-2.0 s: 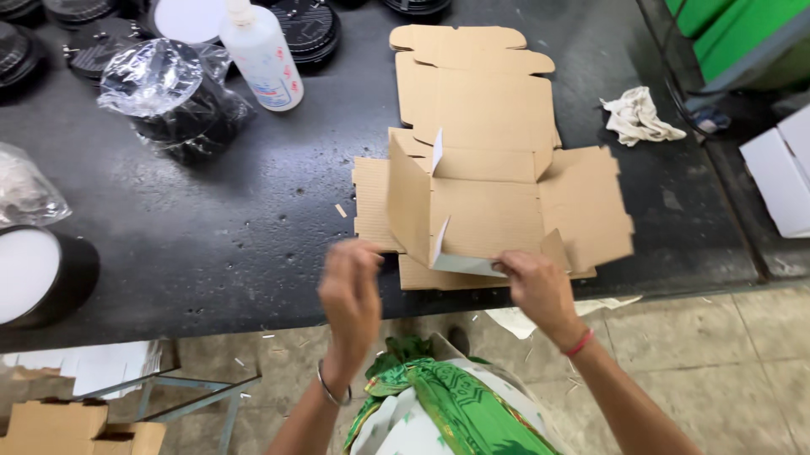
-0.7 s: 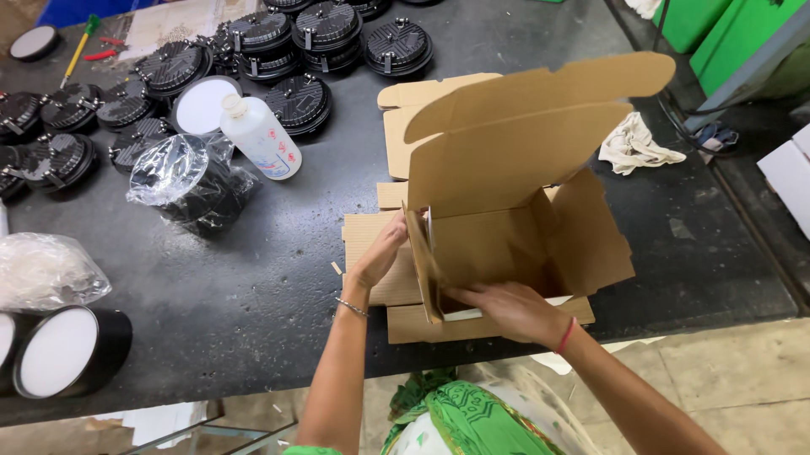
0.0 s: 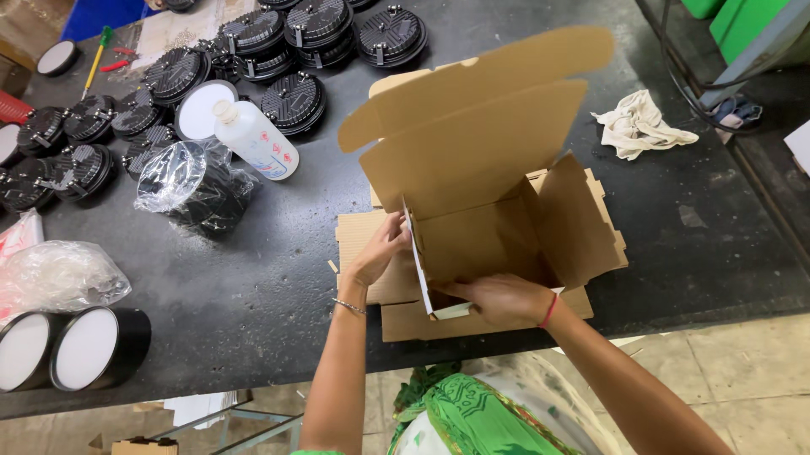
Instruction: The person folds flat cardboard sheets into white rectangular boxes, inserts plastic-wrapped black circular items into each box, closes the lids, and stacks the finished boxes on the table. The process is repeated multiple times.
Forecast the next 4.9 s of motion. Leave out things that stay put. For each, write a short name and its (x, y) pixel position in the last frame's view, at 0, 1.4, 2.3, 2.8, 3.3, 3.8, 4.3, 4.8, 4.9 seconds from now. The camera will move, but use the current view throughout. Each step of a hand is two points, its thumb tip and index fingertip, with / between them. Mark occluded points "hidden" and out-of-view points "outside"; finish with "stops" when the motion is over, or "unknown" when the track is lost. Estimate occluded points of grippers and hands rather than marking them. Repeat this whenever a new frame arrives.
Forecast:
white folding cardboard box: (483, 234) (509, 219) (539, 224) (469, 212) (491, 223) (483, 227) (494, 221) stops
left hand: (410, 233)/(412, 210) (432, 274)/(421, 258) (488, 273)/(485, 254) (429, 186)/(431, 179) (457, 281)/(460, 285) (481, 293)/(444, 313) (475, 275)/(480, 257) (490, 273)/(493, 261) (506, 309)/(487, 264)
right hand: (477, 312)/(441, 285) (485, 298)/(482, 280) (482, 290)/(514, 289) (578, 250)/(564, 216) (538, 304)/(538, 294) (549, 288)/(535, 275) (557, 250)/(534, 245) (522, 245)/(524, 247) (538, 288)/(509, 253)

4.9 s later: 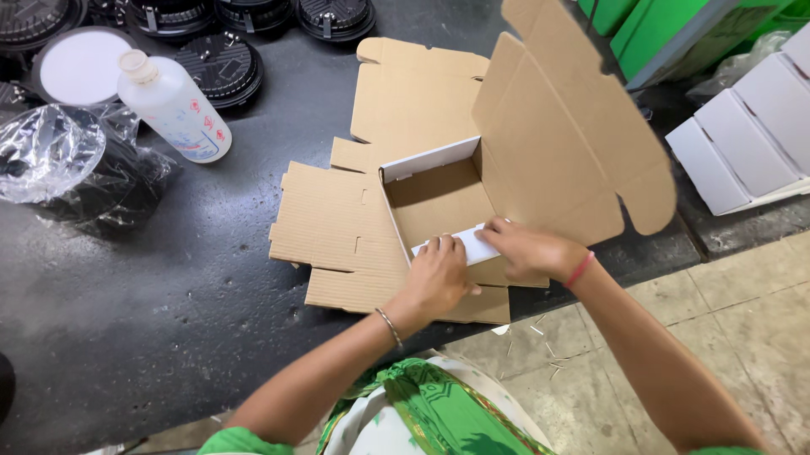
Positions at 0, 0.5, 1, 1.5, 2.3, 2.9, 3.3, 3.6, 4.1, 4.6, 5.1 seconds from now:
white folding cardboard box: (449, 202) (444, 208) (440, 199) (455, 190) (440, 198) (434, 194) (426, 195) (423, 199) (426, 228) (439, 194) (434, 148)
plastic-wrapped black circular item: (61, 158) (61, 158) (61, 158) (43, 159) (392, 203) (429, 208) (429, 208) (429, 208) hidden hidden hidden
left hand: (474, 289)/(454, 247) (469, 269)/(451, 260) (493, 280)/(477, 247) (109, 150)/(59, 135) (364, 188)/(368, 178) (427, 172)/(384, 153) (365, 95)/(348, 79) (378, 143)/(370, 99) (365, 281)/(370, 222) (368, 191)/(354, 143) (372, 118)/(362, 102)
right hand: (503, 265)/(476, 234) (477, 271)/(484, 250) (497, 232)/(484, 224) (503, 237)/(475, 230) (515, 267)/(498, 257) (530, 216)/(530, 197) (496, 112)/(517, 102) (483, 153)/(497, 121) (479, 287)/(477, 222) (509, 206)/(509, 168) (529, 135)/(523, 117)

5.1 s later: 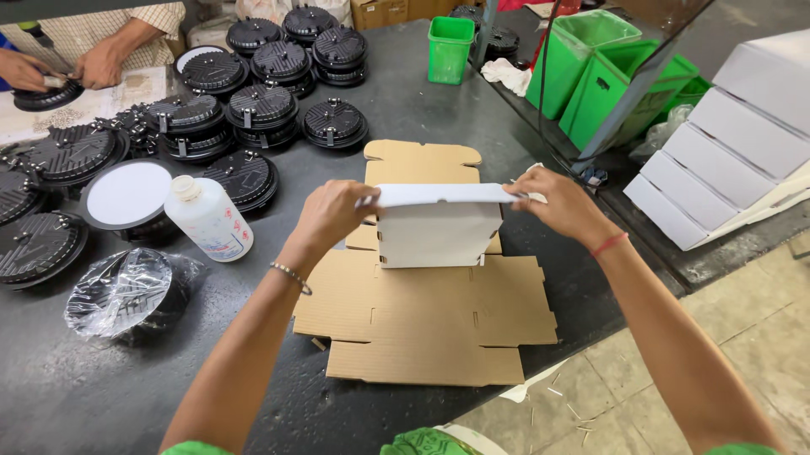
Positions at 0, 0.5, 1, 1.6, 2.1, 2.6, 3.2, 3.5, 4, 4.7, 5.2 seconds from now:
white folding cardboard box: (438, 225) (439, 218) (441, 228) (445, 229) (436, 227) (442, 227) (442, 226) (442, 226) (433, 226) (427, 227) (443, 261)
left hand: (384, 206)/(372, 195) (386, 172)/(383, 168) (398, 197)/(389, 197) (434, 197)/(416, 177) (375, 226)/(359, 214) (461, 348)/(465, 336) (397, 259)/(385, 260) (388, 261)/(385, 260) (513, 344)/(520, 340) (455, 300)/(463, 296) (417, 248)/(387, 207)
right hand: (517, 205)/(509, 190) (503, 183)/(502, 177) (500, 200)/(504, 193) (453, 195)/(459, 172) (457, 191)/(461, 176) (466, 188)/(467, 188) (467, 186)/(473, 190) (465, 185)/(470, 190) (453, 184)/(456, 190) (447, 195)/(451, 200) (515, 224)/(502, 208)

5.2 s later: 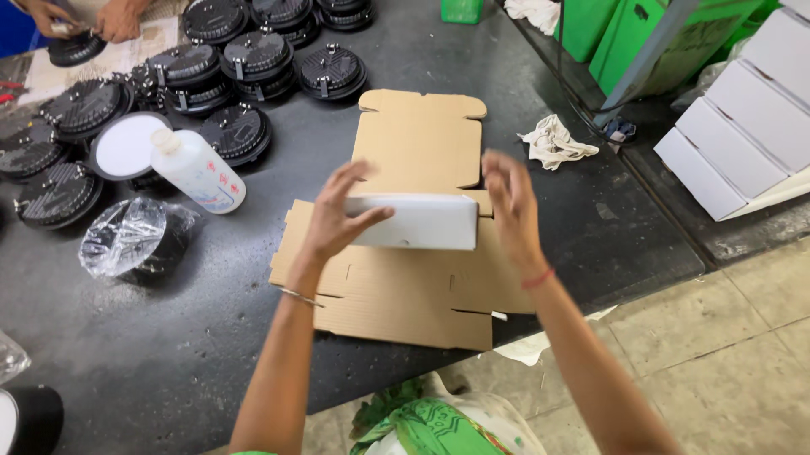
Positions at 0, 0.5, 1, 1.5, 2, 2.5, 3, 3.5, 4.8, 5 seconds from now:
white folding cardboard box: (415, 221) (414, 265) (447, 267) (801, 57) outside outside hidden hidden hidden hidden
flat die-cut cardboard sheet: (405, 262) (405, 262) (405, 262) (405, 262) (405, 262) (405, 262) (405, 262) (398, 249) (400, 226) (401, 243)
left hand: (387, 207)/(361, 162) (344, 254)/(369, 253) (407, 265)/(398, 250) (683, 69)/(674, 67) outside outside (477, 249)/(467, 224) (289, 288)/(278, 275) (289, 289)/(257, 280) (307, 307)/(315, 298)
right hand: (490, 183)/(485, 165) (465, 252)/(459, 252) (521, 271)/(517, 267) outside (766, 306)/(769, 288) (672, 325)/(670, 308) (573, 296)/(562, 288) (444, 313)/(448, 282) (514, 248)/(511, 240) (526, 258)/(519, 254)

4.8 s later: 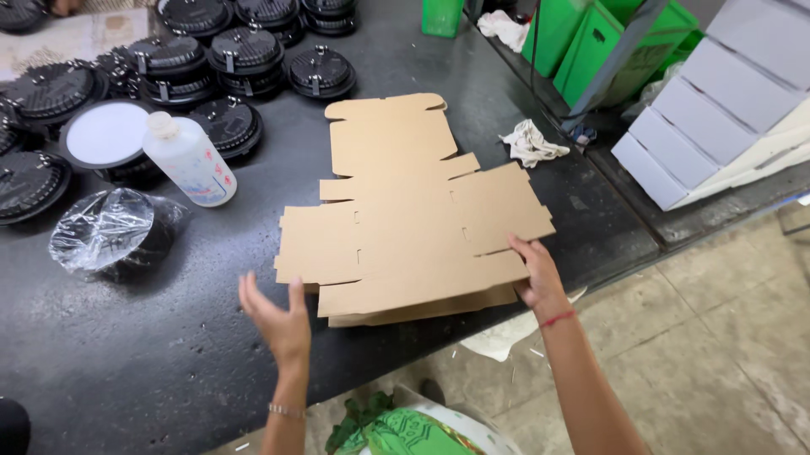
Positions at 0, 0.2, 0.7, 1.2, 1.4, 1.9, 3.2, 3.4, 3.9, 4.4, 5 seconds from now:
flat die-cut cardboard sheet: (408, 217) (410, 233) (411, 214) (394, 222) (391, 224) (399, 224) stops
left hand: (298, 281)/(262, 274) (318, 298)/(322, 291) (388, 284)/(362, 248) (376, 267)/(354, 243) (325, 267)/(324, 249) (368, 320)/(344, 308) (370, 318)/(361, 315) (373, 322)/(361, 309) (379, 331)/(367, 308) (365, 321)/(356, 310) (370, 324)/(362, 311)
right hand: (515, 235)/(510, 229) (523, 245)/(515, 243) (480, 261)/(483, 234) (408, 294)/(411, 262) (464, 228)/(441, 233) (397, 298)/(390, 275) (384, 303)/(378, 268) (388, 302)/(378, 268) (400, 291)/(392, 284) (390, 312)/(381, 304) (400, 302)/(385, 295)

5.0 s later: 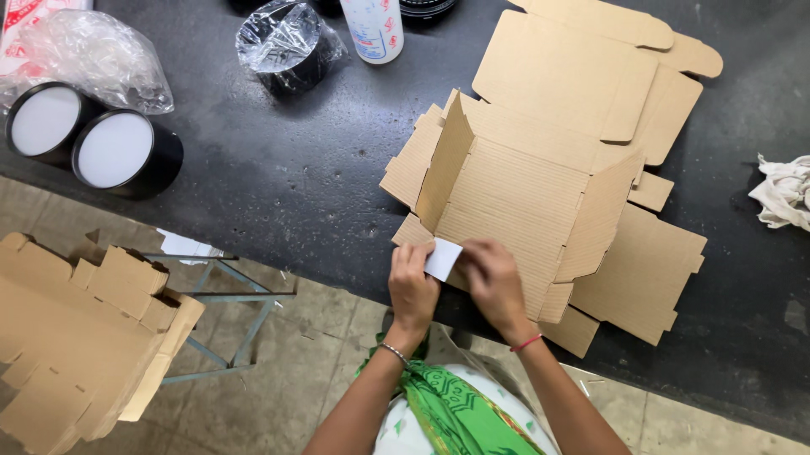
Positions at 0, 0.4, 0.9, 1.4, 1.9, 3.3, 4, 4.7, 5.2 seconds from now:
left hand: (431, 260)/(431, 244) (432, 281)/(435, 247) (446, 285)/(440, 253) (439, 297)/(436, 258) (418, 292)/(421, 264) (471, 120)/(469, 135) (477, 133)/(471, 127) (510, 161)/(514, 151) (470, 98)/(476, 147)
right hand: (470, 262)/(462, 245) (449, 277)/(446, 253) (457, 278)/(450, 256) (457, 277)/(448, 259) (505, 311)/(504, 294) (582, 203)/(599, 199) (604, 194)/(620, 189) (586, 193)/(586, 183) (643, 180)/(605, 186)

